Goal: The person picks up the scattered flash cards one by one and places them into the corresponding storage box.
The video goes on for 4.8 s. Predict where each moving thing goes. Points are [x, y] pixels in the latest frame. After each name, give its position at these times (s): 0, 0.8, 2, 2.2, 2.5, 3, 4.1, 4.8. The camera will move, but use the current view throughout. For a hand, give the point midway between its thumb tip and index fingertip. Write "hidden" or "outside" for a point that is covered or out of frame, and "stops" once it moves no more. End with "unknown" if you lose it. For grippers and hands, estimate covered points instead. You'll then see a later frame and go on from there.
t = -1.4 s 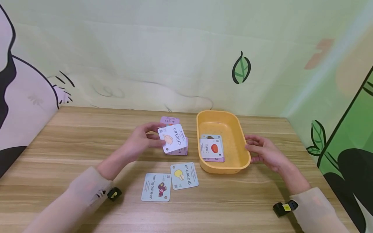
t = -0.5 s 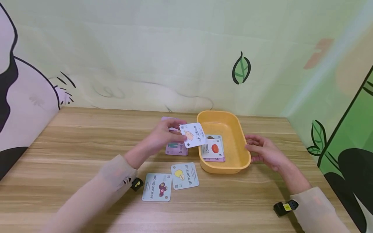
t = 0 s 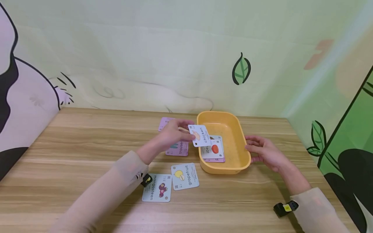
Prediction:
light blue chicken flash card: [200, 135] [204, 137] [211, 142] stops
left hand: [192, 130] [198, 128] [184, 138] [180, 141] [172, 150] [162, 166] [163, 179] [159, 174]

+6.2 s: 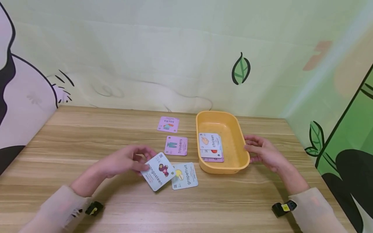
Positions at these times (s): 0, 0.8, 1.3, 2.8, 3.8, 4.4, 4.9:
light blue mangosteen flash card: [158, 172] [177, 152] [190, 146] [212, 148] [214, 154] stops
left hand: [153, 160] [168, 145] [180, 140] [203, 139] [195, 134] [174, 123] [164, 121]

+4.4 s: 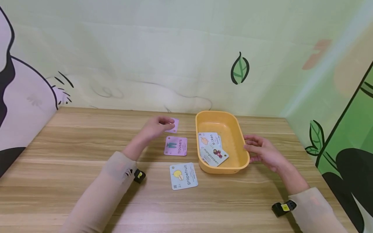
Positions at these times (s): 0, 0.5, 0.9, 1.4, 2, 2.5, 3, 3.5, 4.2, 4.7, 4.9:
purple socks flash card: [173, 126] [168, 125] [168, 125] [168, 124] [169, 125] [169, 127] [167, 129] [166, 129] [161, 127] stops
left hand: [173, 124] [163, 122] [163, 122] [164, 121] [166, 121] [165, 125] [162, 127] [163, 126] [160, 123] [155, 122] [154, 122]

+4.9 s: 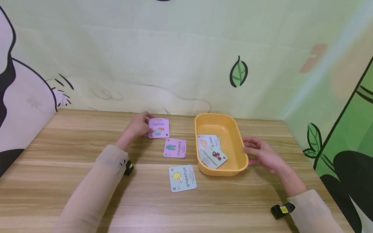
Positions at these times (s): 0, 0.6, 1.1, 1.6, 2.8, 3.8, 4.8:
purple socks flash card: [159, 128] [158, 126] [168, 124] [182, 130] [201, 140] [204, 145] [210, 150]
left hand: [154, 124] [153, 122] [161, 121] [174, 126] [194, 133] [197, 135] [187, 135]

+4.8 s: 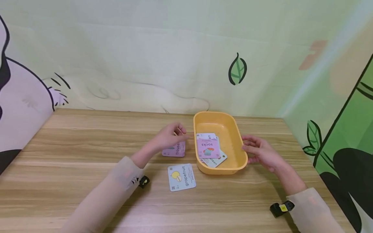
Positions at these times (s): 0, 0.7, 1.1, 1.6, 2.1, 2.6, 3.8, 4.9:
purple trousers flash card: [174, 150] [174, 150] [173, 147] [173, 148] [172, 148] [172, 147] [177, 134] [199, 142]
left hand: [185, 134] [173, 140] [170, 142] [168, 144] [167, 141] [165, 140] [168, 130] [190, 135]

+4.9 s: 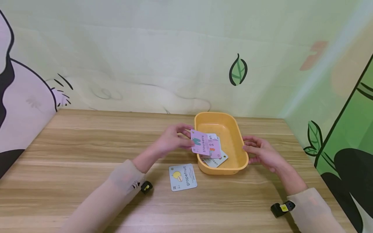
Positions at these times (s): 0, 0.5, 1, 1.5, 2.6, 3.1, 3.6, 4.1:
purple trousers flash card: [200, 142] [207, 145] [210, 153] stops
left hand: [192, 135] [196, 137] [197, 139] [192, 138] [188, 166] [186, 168] [183, 168] [179, 164]

